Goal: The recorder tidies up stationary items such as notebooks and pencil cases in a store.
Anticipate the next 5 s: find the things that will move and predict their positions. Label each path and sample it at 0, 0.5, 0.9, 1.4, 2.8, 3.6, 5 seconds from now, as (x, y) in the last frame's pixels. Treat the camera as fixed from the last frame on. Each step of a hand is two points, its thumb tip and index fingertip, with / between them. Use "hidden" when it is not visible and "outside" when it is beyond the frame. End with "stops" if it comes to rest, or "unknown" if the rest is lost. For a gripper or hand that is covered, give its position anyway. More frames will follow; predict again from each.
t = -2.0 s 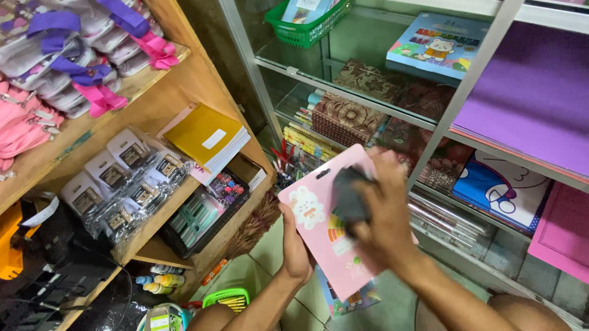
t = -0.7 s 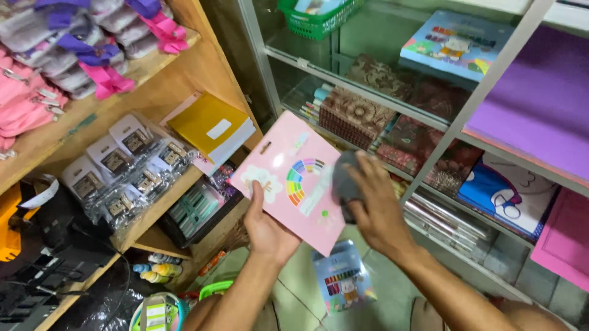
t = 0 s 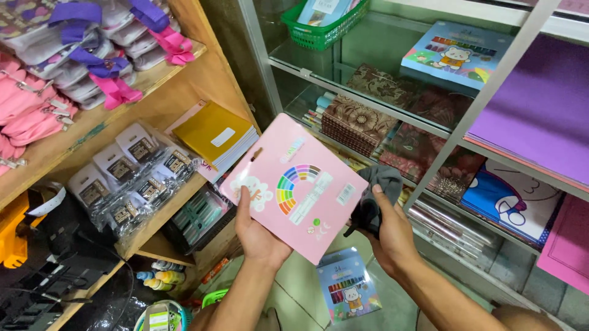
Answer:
pink oil pastel box: (296, 188) (338, 178) (307, 199) (298, 199) (360, 254) (348, 224) (349, 235)
dark grey cloth: (377, 195) (393, 208) (337, 238) (357, 216) (360, 249) (408, 197) (376, 192)
left hand: (243, 186)/(275, 168) (291, 183)/(308, 183) (285, 189)/(306, 187) (245, 193)/(285, 174) (343, 268)/(351, 266) (311, 215)/(336, 199) (302, 205)/(348, 198)
right hand: (378, 188)/(365, 187) (367, 209)/(373, 207) (341, 248)/(335, 217) (356, 241)/(351, 195) (335, 257)/(350, 220) (390, 189)/(391, 190) (361, 203)/(380, 163)

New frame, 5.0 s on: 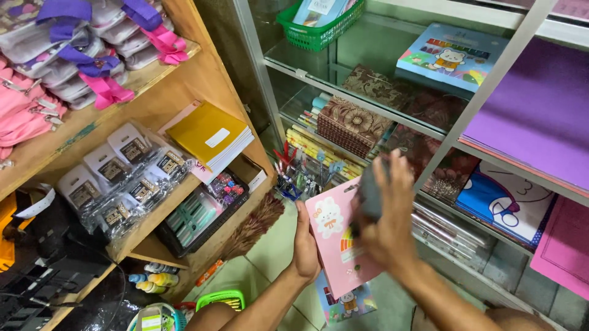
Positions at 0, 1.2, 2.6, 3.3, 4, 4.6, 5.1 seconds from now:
pink oil pastel box: (345, 234) (333, 196) (297, 192) (308, 176) (297, 186) (346, 202) (361, 227)
dark grey cloth: (372, 190) (394, 186) (338, 202) (358, 229) (339, 234) (325, 259) (402, 166)
left hand: (297, 205)/(344, 197) (279, 192)/(318, 181) (254, 191)/(291, 174) (262, 185)/(285, 167) (271, 193)/(285, 183) (294, 211)/(327, 200) (341, 237)/(360, 218)
right hand: (357, 202)/(375, 161) (376, 181)/(377, 190) (341, 231)/(343, 187) (336, 222)/(332, 217) (343, 244)/(334, 203) (326, 289)/(317, 228) (400, 179)/(406, 141)

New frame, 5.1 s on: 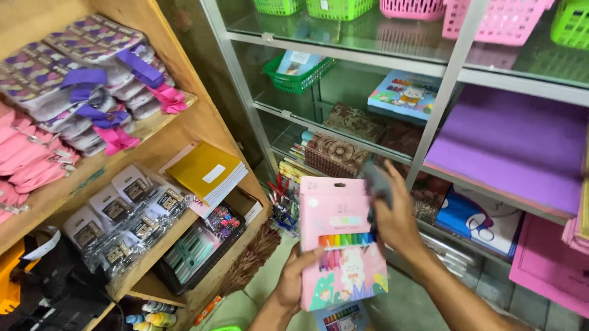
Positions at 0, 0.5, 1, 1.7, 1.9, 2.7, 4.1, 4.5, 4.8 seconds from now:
pink oil pastel box: (342, 244) (330, 181) (368, 145) (392, 91) (396, 95) (398, 90) (395, 87) (408, 96) (408, 96)
dark grey cloth: (375, 187) (383, 220) (412, 193) (439, 123) (438, 122) (433, 115) (430, 113) (458, 108) (484, 132)
purple paper sheet: (511, 147) (511, 147) (511, 147) (511, 147) (511, 147) (511, 147) (511, 147) (501, 144) (509, 161)
left hand: (324, 253)/(342, 236) (284, 168)/(314, 160) (335, 172)/(335, 154) (364, 98)/(364, 91) (376, 104)/(366, 90) (374, 109)/(365, 85) (369, 101)/(362, 87) (331, 110)/(322, 89) (301, 188)/(292, 168)
right hand: (375, 198)/(377, 165) (370, 205)/(359, 206) (414, 179)/(403, 186) (425, 118)/(432, 103) (426, 123)/(433, 106) (422, 113)/(428, 105) (420, 112)/(431, 103) (458, 99)/(465, 98) (490, 126)/(500, 123)

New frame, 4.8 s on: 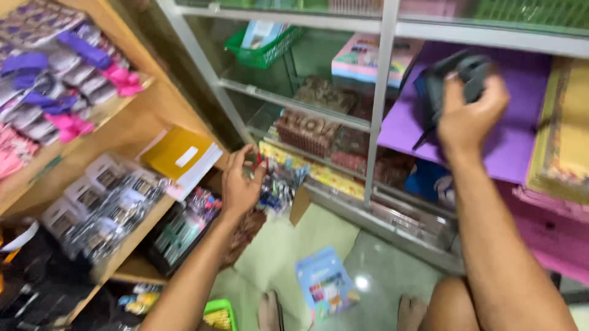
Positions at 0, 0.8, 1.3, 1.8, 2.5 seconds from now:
dark grey cloth: (448, 85) (419, 186) (417, 185) (415, 180) (424, 180)
purple paper sheet: (474, 115) (463, 105) (457, 105) (460, 106) (458, 101)
left hand: (261, 164)/(249, 144) (391, 181)/(393, 147) (399, 166)/(397, 124) (399, 158)/(404, 126) (392, 166)/(407, 125)
right hand: (454, 77)/(465, 72) (415, 191)/(433, 148) (413, 197)/(436, 140) (410, 192)/(436, 139) (419, 191)/(452, 132)

